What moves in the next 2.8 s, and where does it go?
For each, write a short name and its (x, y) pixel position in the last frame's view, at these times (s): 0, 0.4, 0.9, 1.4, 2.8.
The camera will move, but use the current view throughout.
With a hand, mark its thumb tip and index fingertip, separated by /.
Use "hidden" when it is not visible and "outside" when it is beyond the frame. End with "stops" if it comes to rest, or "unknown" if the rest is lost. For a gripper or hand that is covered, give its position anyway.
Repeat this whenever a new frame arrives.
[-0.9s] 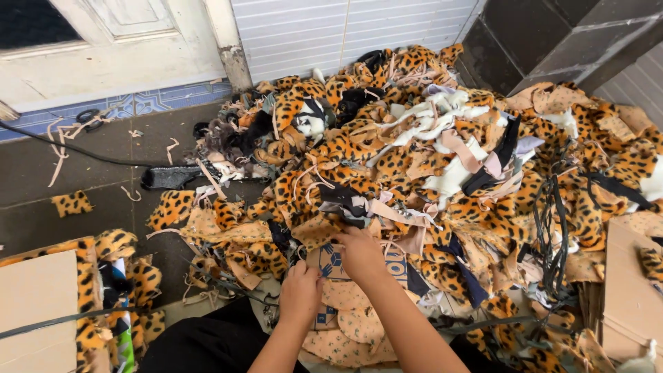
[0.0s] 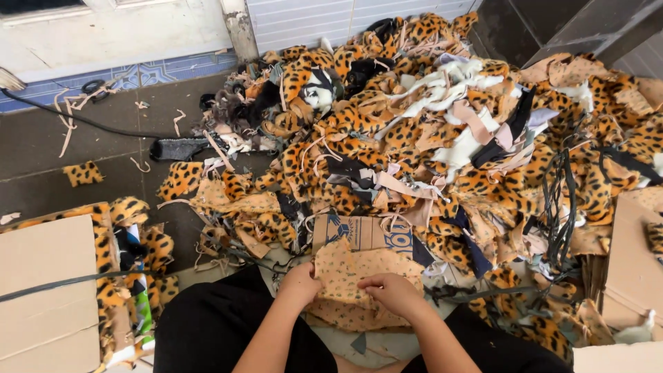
tan spotted fabric piece: (350, 276) (355, 274) (368, 271) stops
orange leopard-print fabric scrap: hidden hidden hidden (371, 161) (369, 246)
left hand: (322, 280)/(320, 277) (321, 279)/(324, 281) (342, 250)/(339, 257) (362, 208)/(363, 191) (381, 249)/(379, 230)
right hand: (367, 285)/(357, 287) (361, 287)/(361, 294) (372, 233)/(369, 239) (379, 165)/(384, 163) (397, 256)/(376, 230)

